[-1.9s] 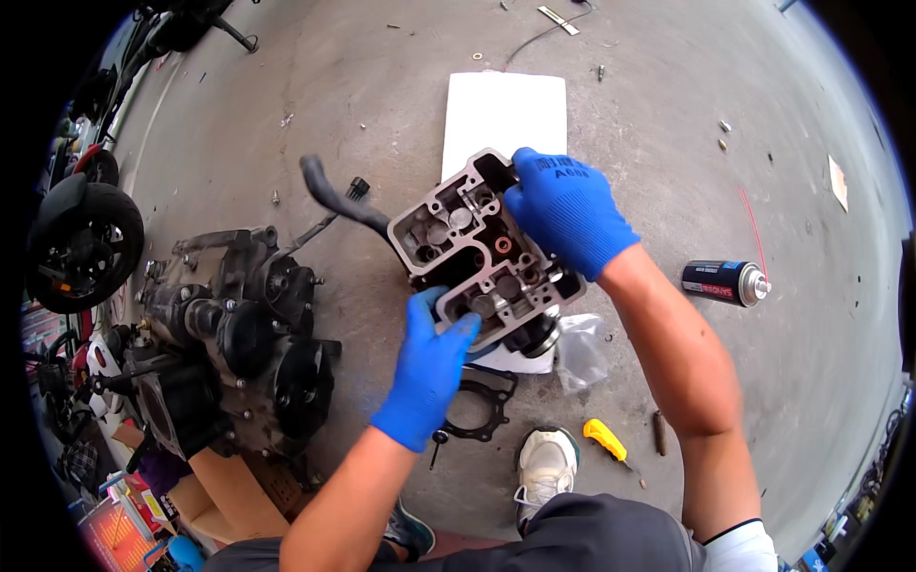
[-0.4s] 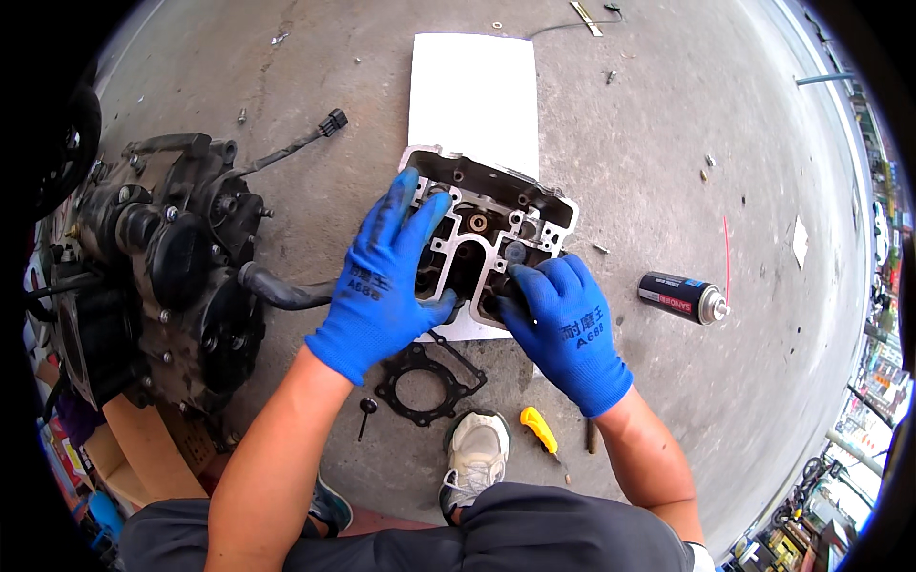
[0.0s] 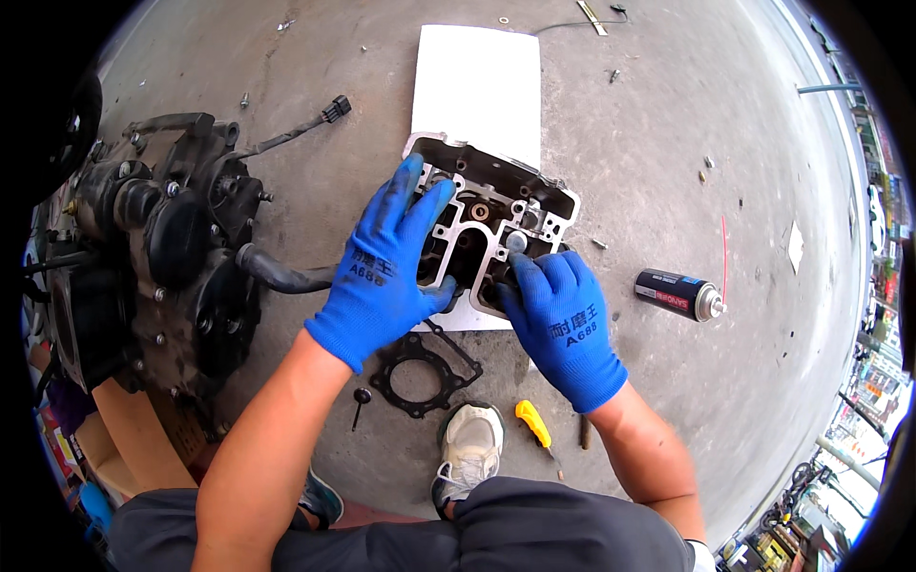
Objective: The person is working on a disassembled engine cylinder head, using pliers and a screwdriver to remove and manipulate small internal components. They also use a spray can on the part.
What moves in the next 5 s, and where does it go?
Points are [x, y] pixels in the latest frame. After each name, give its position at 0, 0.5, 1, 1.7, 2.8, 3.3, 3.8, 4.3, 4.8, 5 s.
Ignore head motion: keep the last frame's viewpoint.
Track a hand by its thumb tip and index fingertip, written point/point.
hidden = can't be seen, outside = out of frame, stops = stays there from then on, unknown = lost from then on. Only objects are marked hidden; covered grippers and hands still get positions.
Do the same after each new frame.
round metal valve tappet: hidden [561, 269] hidden hidden hidden [510, 277] stops
right hand: [512, 292]/[516, 259] [558, 293]/[570, 258] [528, 296]/[515, 267] [529, 296]/[511, 269] [520, 289]/[526, 266] [522, 290]/[532, 269] stops

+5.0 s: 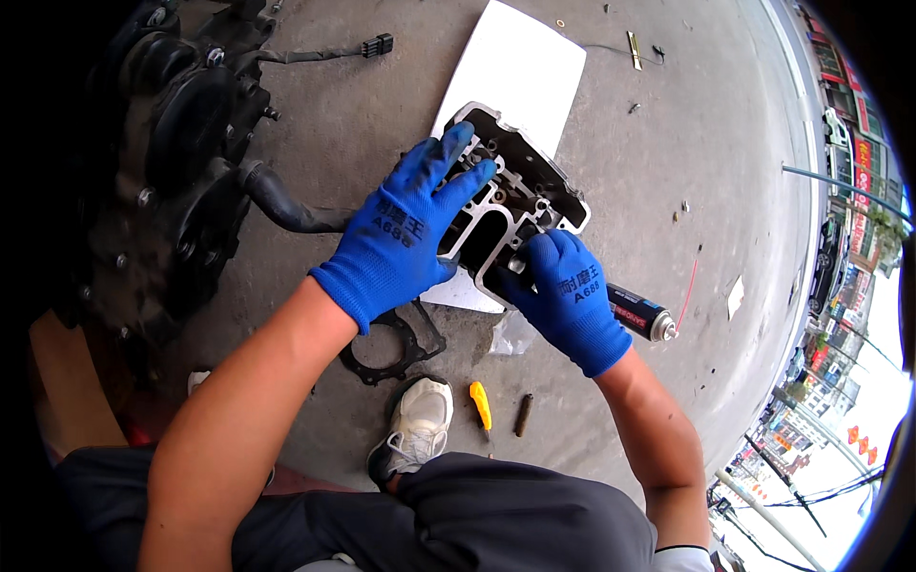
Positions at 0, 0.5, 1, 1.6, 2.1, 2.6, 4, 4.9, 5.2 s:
metal engine cylinder head with hose: [501, 210] [502, 214] [497, 213] [500, 214] [490, 215] [488, 209] [482, 200] stops
round metal valve tappet: [528, 232] [529, 235] hidden hidden hidden hidden [502, 230] hidden hidden
left hand: [448, 247]/[490, 158] [449, 249]/[493, 163] [448, 248]/[490, 158] [448, 248]/[493, 160] [436, 244]/[483, 161] [484, 261]/[500, 239] [424, 199]/[432, 168] [359, 127]/[349, 125] [110, 369]/[123, 296]
right hand: [507, 274]/[530, 258] [512, 278]/[528, 262] [499, 267]/[524, 250] [505, 270]/[529, 262] [500, 267]/[521, 254] [548, 277]/[556, 257] [521, 342]/[530, 328] [474, 439]/[490, 429] outside/[438, 570]

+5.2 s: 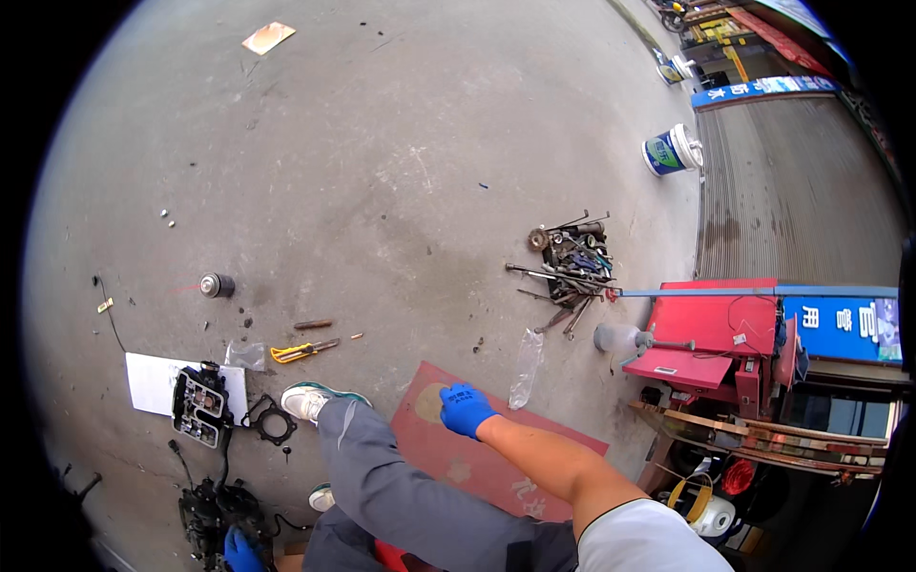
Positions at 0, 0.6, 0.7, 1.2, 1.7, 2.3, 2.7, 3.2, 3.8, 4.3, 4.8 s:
red and black needle-nose pliers: hidden hidden hidden hidden hidden hidden hidden [791, 376] hidden outside [211, 446]
left hand: [234, 531]/[237, 527] [595, 479]/[579, 476] [639, 463]/[624, 462] [701, 373]/[692, 375] [705, 366]/[698, 370] [571, 553]/[554, 556] [583, 557]/[553, 565] [817, 444]/[820, 418] unknown
right hand: [445, 407]/[447, 400] [647, 494]/[638, 491] [655, 482]/[647, 480] [737, 387]/[737, 385] [743, 391]/[742, 394] [754, 394]/[755, 393] [769, 394]/[766, 398] [793, 376]/[792, 371] outside outside [223, 451]/[218, 447]

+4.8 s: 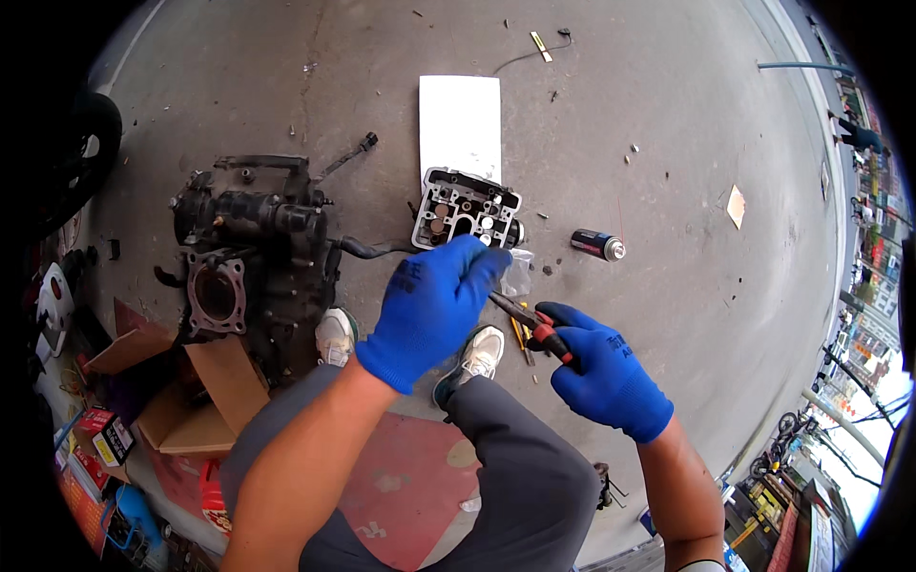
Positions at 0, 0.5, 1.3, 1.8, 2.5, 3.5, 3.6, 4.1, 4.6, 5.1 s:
red and black needle-nose pliers: [535, 323] [545, 279] [523, 258] [518, 254] [528, 260] [498, 271] [497, 270] [500, 270] [498, 278] [514, 246]
left hand: [495, 260]/[482, 269] [496, 174]/[499, 167] [529, 249]/[549, 268] [520, 238]/[541, 255] [521, 238]/[545, 250] [466, 240]/[479, 224] [466, 239]/[479, 224] [468, 236]/[479, 225] [463, 244]/[482, 224] [466, 249]/[479, 214]
right hand: [564, 368]/[541, 340] [566, 303]/[545, 285] [525, 284]/[543, 285] [514, 286]/[533, 277] [518, 275]/[529, 275] [501, 292]/[481, 292] [500, 288]/[481, 289] [500, 296]/[489, 298] [512, 304]/[495, 296] [531, 266]/[536, 265]

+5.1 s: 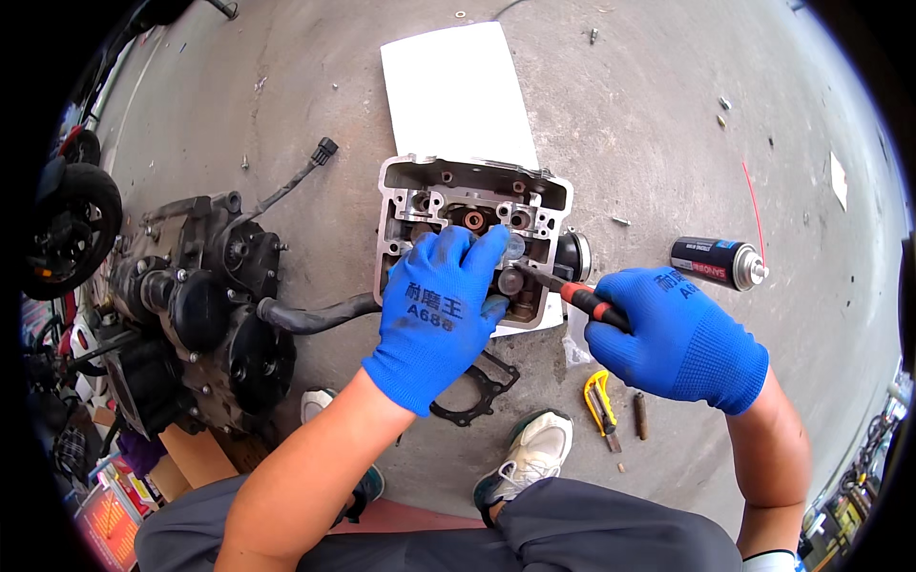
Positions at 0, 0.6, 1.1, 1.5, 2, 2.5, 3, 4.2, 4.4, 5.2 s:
red and black needle-nose pliers: [570, 292] [571, 253] [607, 262] [570, 266] [566, 247] [620, 276] [622, 326] [576, 357] [564, 368] [584, 354]
left hand: [491, 302]/[501, 238] [502, 299]/[511, 250] [516, 300]/[510, 242] [521, 288]/[501, 242] [518, 287]/[496, 230] [490, 285]/[476, 237] [503, 375]/[513, 345] [427, 277]/[392, 220] [428, 273]/[386, 220] [462, 263]/[457, 208]
right hand: [604, 330]/[615, 325] [612, 276]/[638, 259] [622, 296]/[663, 299] [595, 291]/[633, 300] [594, 277]/[629, 294] [643, 324]/[641, 326] [649, 392]/[600, 352] [585, 400]/[564, 380] [577, 414]/[555, 391] [589, 401]/[572, 369]

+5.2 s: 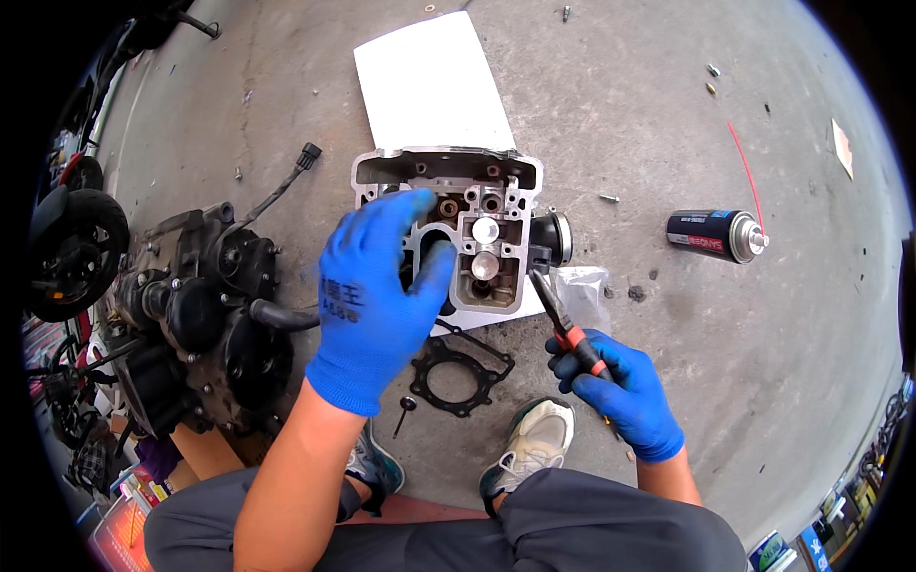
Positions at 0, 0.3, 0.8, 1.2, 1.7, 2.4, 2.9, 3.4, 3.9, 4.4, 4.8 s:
metal engine cylinder head with hose: [449, 229] [449, 229] [449, 229] [457, 228] [450, 231] [461, 249] [493, 254] [493, 254] [493, 254] [487, 244] [495, 249]
red and black needle-nose pliers: [571, 336] [566, 333] [591, 307] [592, 307] [615, 331] [608, 321] [571, 344] [551, 360] [609, 329] [597, 333] [600, 329]
left hand: [431, 249]/[419, 195] [463, 294]/[480, 221] [382, 212]/[344, 163] [399, 210]/[347, 166] [396, 196]/[378, 174] [405, 241]/[398, 217] [533, 361]/[525, 329] [531, 390]/[525, 376] [494, 274]/[499, 230] [514, 267]/[528, 236] [515, 265]/[526, 239]
right hand: [577, 386]/[560, 353] [574, 388]/[564, 348] [584, 340]/[598, 326] [586, 339]/[600, 322] [602, 356]/[609, 362] [602, 359]/[599, 344] [609, 394]/[568, 380] [565, 409]/[532, 398] [608, 373]/[600, 345] [594, 368]/[596, 345] [595, 364]/[599, 342]

